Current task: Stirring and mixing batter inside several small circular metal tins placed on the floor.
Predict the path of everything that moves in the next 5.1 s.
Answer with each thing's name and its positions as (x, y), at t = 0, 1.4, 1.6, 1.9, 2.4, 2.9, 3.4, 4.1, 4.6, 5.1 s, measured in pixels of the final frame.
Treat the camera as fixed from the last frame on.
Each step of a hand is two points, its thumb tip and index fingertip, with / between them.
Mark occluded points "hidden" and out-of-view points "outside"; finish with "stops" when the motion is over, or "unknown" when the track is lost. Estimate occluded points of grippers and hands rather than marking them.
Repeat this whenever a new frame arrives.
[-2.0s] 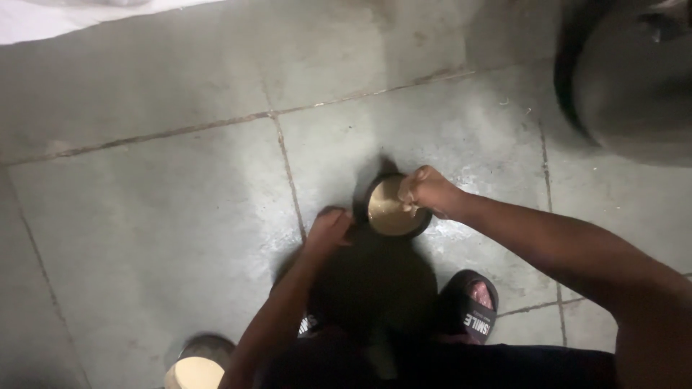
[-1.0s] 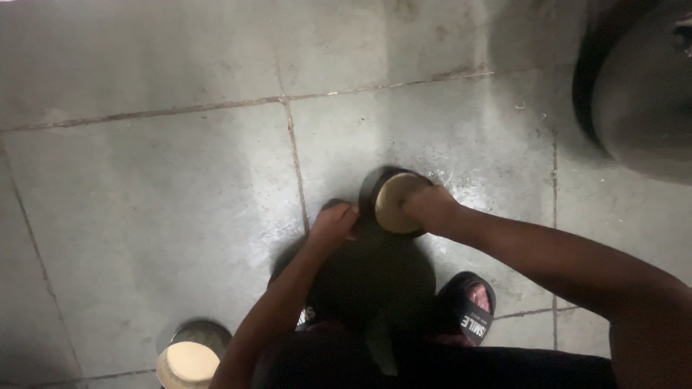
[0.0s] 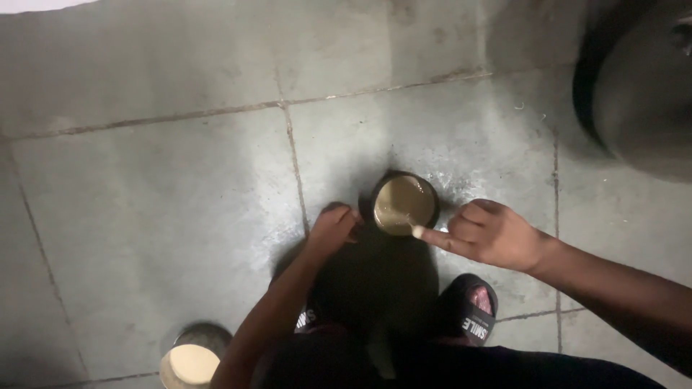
small round metal tin of batter: (405, 204) (411, 197) (415, 194) (398, 182) (441, 183) (466, 179) (465, 182) stops
left hand: (354, 212)/(358, 222) (394, 219)/(380, 192) (401, 213)/(382, 181) (347, 193)/(335, 177) (419, 172)/(413, 156) (454, 158)/(455, 143) (461, 152)/(461, 146) (442, 160)/(457, 145) stops

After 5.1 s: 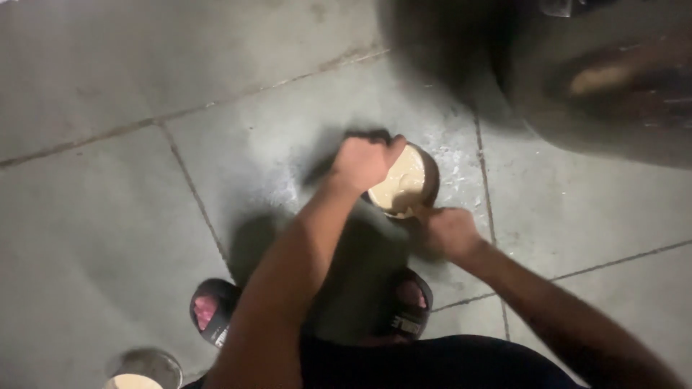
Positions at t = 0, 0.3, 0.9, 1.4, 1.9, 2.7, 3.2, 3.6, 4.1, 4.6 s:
small round metal tin of batter: (402, 179) (409, 184) (391, 197) (403, 200) (415, 199) (411, 197) (410, 202) (414, 199) (418, 197) (423, 214)
left hand: (382, 155)/(395, 140) (379, 176)/(378, 152) (353, 217)/(354, 210) (373, 209)/(367, 224) (386, 193)/(370, 205) (377, 193)/(365, 197) (385, 240)/(379, 245) (379, 211)/(372, 220) (383, 189)/(370, 196) (400, 246)/(405, 267)
right hand: (420, 226)/(416, 208) (424, 230)/(406, 216) (396, 200)/(402, 183) (404, 241)/(391, 202) (413, 236)/(392, 206) (418, 228)/(398, 197) (422, 218)/(413, 186) (421, 224)/(418, 190) (407, 233)/(394, 202) (415, 236)/(413, 200)

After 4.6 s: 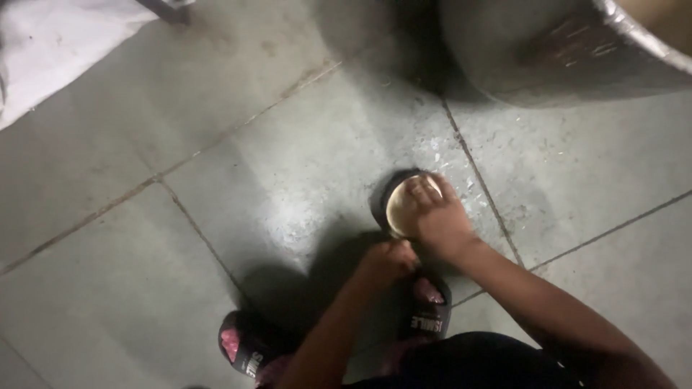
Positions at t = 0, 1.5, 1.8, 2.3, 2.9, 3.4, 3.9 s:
small round metal tin of batter: (417, 206) (400, 203) stops
left hand: (403, 241)/(412, 261) (340, 209)/(350, 223) (340, 208)/(349, 218) (342, 209)/(350, 219) (348, 210)/(353, 220) stops
right hand: (413, 230)/(406, 194) (428, 219)/(411, 187) (408, 229)/(411, 188) (410, 186)/(393, 188) (427, 197)/(445, 197) (426, 211)/(416, 202) (428, 210)/(415, 199)

